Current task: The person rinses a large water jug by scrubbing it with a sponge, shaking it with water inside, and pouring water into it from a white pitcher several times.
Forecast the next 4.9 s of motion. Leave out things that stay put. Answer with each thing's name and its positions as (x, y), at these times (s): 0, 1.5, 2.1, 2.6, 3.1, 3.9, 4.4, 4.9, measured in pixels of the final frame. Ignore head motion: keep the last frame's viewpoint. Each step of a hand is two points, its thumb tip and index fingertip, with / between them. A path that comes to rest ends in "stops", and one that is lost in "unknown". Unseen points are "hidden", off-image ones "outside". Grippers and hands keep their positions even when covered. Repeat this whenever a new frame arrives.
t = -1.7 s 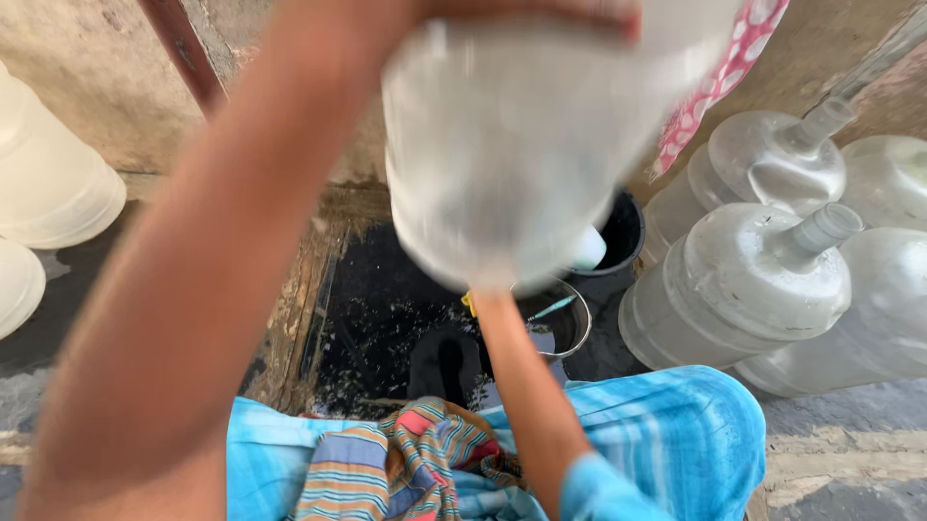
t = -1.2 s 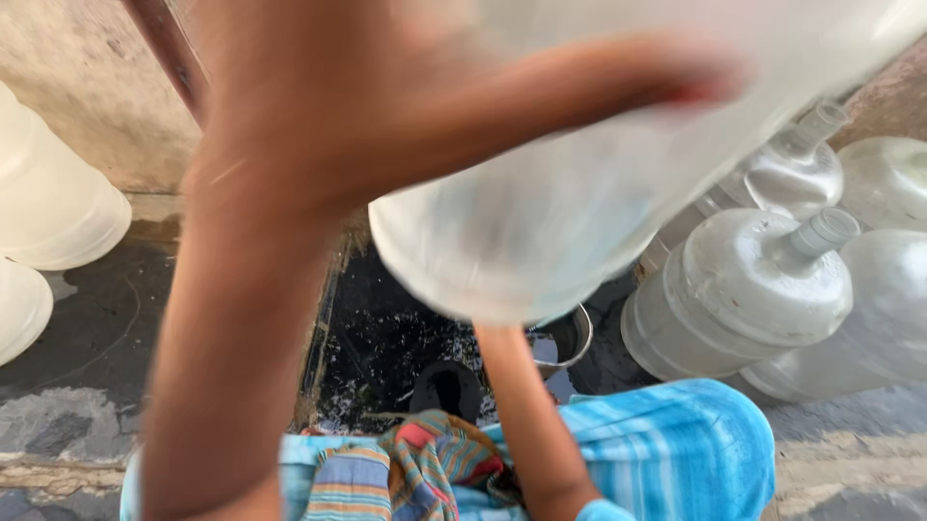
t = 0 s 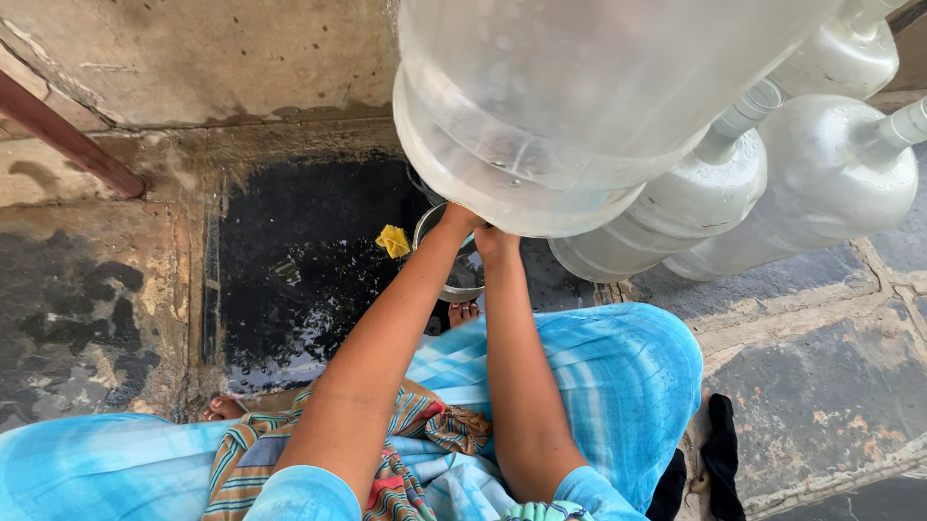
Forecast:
large clear plastic water jug: (579, 80) (579, 36) (494, 27) (509, 49) (394, 83) (252, 177) (277, 189) (277, 189)
white plastic pitcher: (510, 191) (510, 191) (510, 191) (510, 191) (510, 191) (510, 191) (510, 191) (458, 137)
left hand: (521, 189)/(470, 145) (489, 180)/(466, 152) (491, 188)/(476, 169) (480, 189)/(463, 167) (476, 161)/(460, 138) (178, 86)/(248, 53) (139, 84)/(226, 76) (298, 143)/(212, 107)
right hand: (503, 188)/(495, 177) (486, 159)/(469, 139) (476, 180)/(460, 164) (485, 183)/(470, 166) (506, 170)/(486, 153) (483, 202)/(474, 193) (473, 208)/(475, 202) (486, 167)/(478, 135)

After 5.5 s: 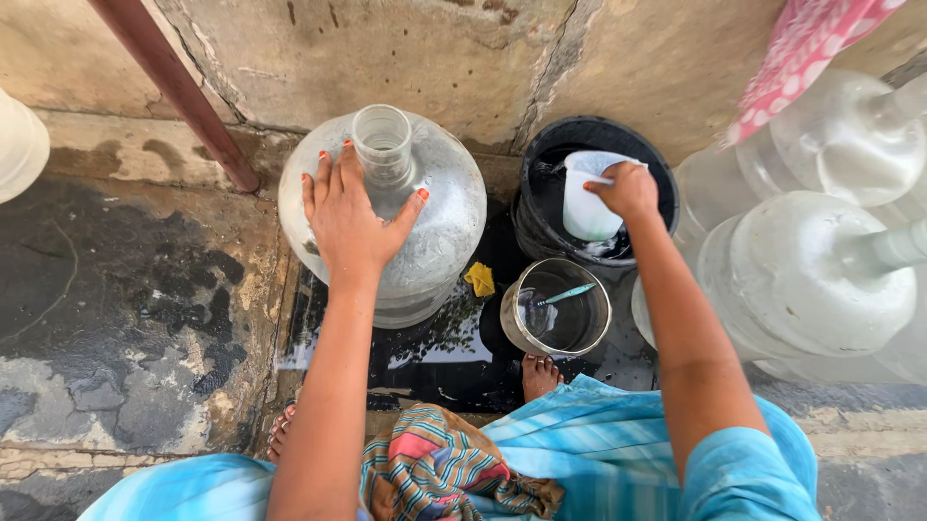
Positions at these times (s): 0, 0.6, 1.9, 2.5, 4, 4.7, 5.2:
large clear plastic water jug: (387, 220) (387, 220) (387, 220) (387, 220) (418, 233) (446, 180) (415, 139)
white plastic pitcher: (597, 194) (484, 95) (378, 71) (373, 71) (634, 304) stops
left hand: (422, 194)/(345, 147) (425, 204)/(349, 151) (427, 209)/(357, 159) (426, 206)/(357, 159) (335, 303)/(356, 301) (276, 272)/(289, 247) (128, 172)/outside
right hand: (582, 188)/(603, 177) (481, 124)/(508, 115) (453, 126)/(453, 121) (447, 128)/(442, 118) (456, 171)/(490, 105) (748, 1)/outside (691, 157)/(662, 164)

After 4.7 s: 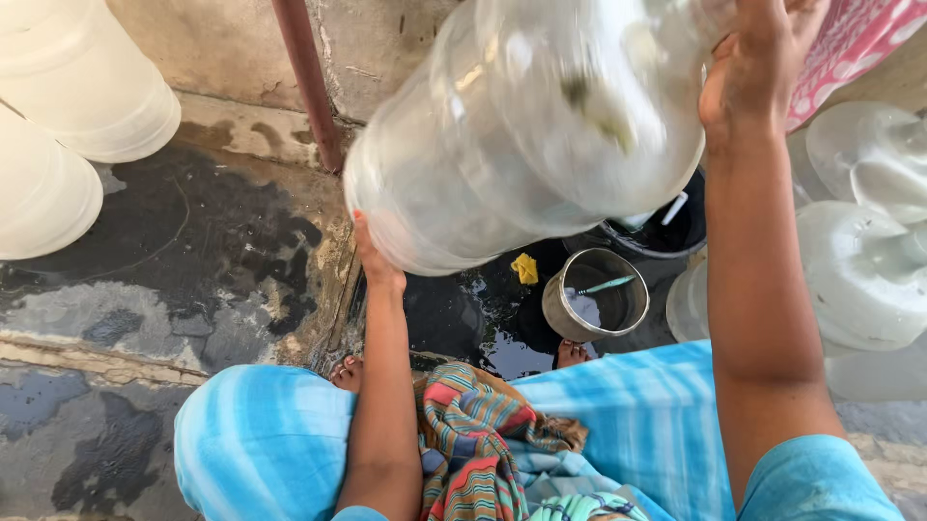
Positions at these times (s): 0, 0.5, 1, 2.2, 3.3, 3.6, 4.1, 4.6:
large clear plastic water jug: (521, 130) (507, 100) (451, 152) (475, 128) (456, 229) (455, 108) (478, 186) (509, 64)
left hand: (359, 218)/(363, 208) (358, 65)/outside (299, 113)/(281, 101) (249, 82)/(246, 62) (280, 126)/(296, 183) (115, 101)/(205, 114) (344, 134)/(295, 152) (218, 106)/(205, 37)
right hand: outside (715, 153)/(690, 160) (630, 190)/(613, 194) (688, 144)/(656, 149) (621, 216)/(604, 245) (693, 142)/(670, 147) (650, 190)/(646, 184) (773, 104)/(752, 98)

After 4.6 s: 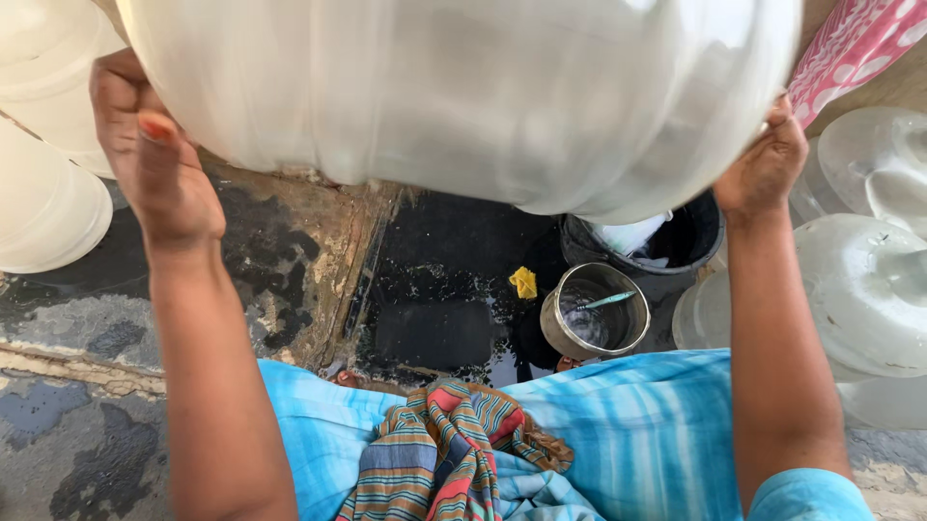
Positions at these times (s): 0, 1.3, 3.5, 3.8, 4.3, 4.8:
large clear plastic water jug: (456, 80) (438, 121) (550, 99) (521, 80) (505, 95) (522, 88)
left hand: (164, 130)/(163, 63) (291, 139)/(239, 89) (400, 89)/outside (500, 236)/(475, 181) (515, 186)/(495, 180) (492, 197)/(474, 193)
right hand: (766, 107)/(744, 101) (714, 127)/(683, 125) (496, 198)/(483, 192) (494, 193)/(481, 186) (503, 182)/(491, 174) (503, 191)/(489, 182)

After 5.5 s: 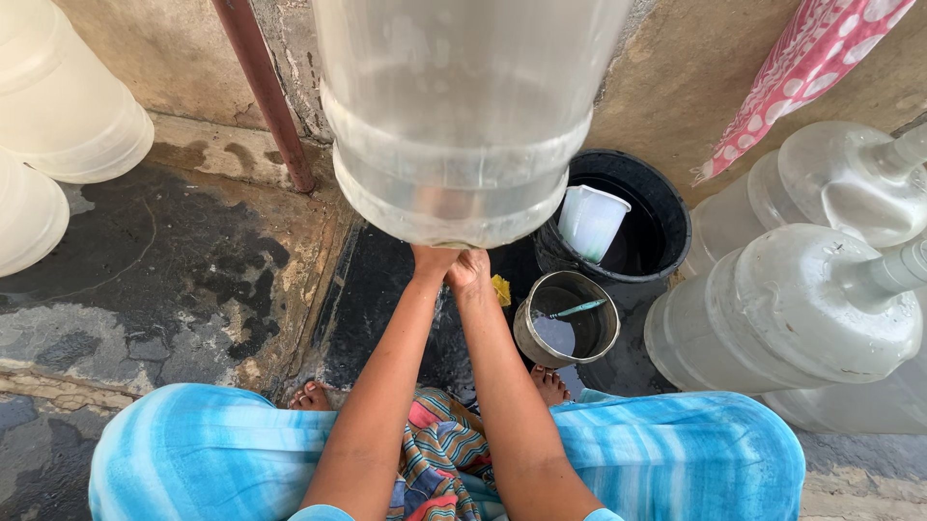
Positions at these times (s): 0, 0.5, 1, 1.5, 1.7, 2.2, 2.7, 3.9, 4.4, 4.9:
large clear plastic water jug: (461, 94) (449, 105) (453, 118) (493, 130) (504, 134) (494, 125) (473, 134) (639, 163) (630, 153) (631, 164)
left hand: (472, 208)/(455, 205) (466, 209)/(450, 207) (463, 212)/(450, 210) (470, 219)/(457, 218) (477, 216)/(464, 216) (486, 202)/(473, 200) (492, 201)/(480, 200) (606, 251)/(590, 246) (594, 232)/(585, 230) (570, 218)/(569, 218)
right hand: (463, 216)/(447, 206) (461, 217)/(445, 209) (467, 213)/(451, 205) (478, 211)/(463, 202) (483, 210)/(467, 203) (488, 211)/(473, 205) (501, 212)/(486, 205) (612, 259)/(595, 251) (608, 251)/(590, 244) (605, 242)/(585, 236)

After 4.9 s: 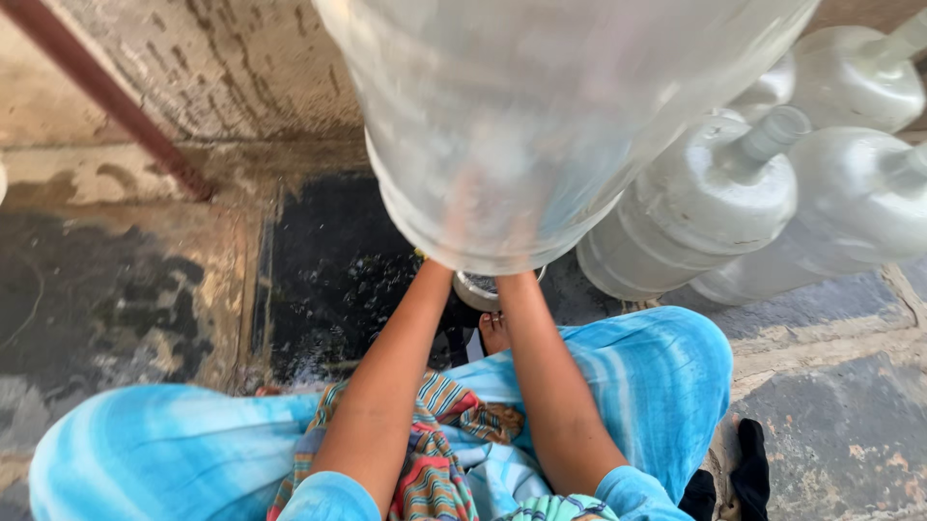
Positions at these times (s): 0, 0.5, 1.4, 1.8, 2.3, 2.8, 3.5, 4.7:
large clear plastic water jug: (529, 101) (312, 118) (342, 188) stops
white plastic pitcher: (510, 158) (510, 158) (510, 158) (511, 159) (523, 145) (417, 3) outside outside
left hand: (477, 165)/(481, 167) (478, 131)/(484, 127) (279, 103)/(384, 106) (283, 132)/(363, 148) (330, 154)/(277, 143) (355, 170)/(303, 117) (358, 166)/(306, 116) (285, 167)/(251, 155)
right hand: (518, 182)/(498, 181) (528, 126)/(510, 128) (492, 81)/(512, 69) (521, 155)/(536, 159) (512, 143)/(526, 136) (424, 68)/(435, 59) (391, 38)/(391, 43) (385, 35)/(392, 40)

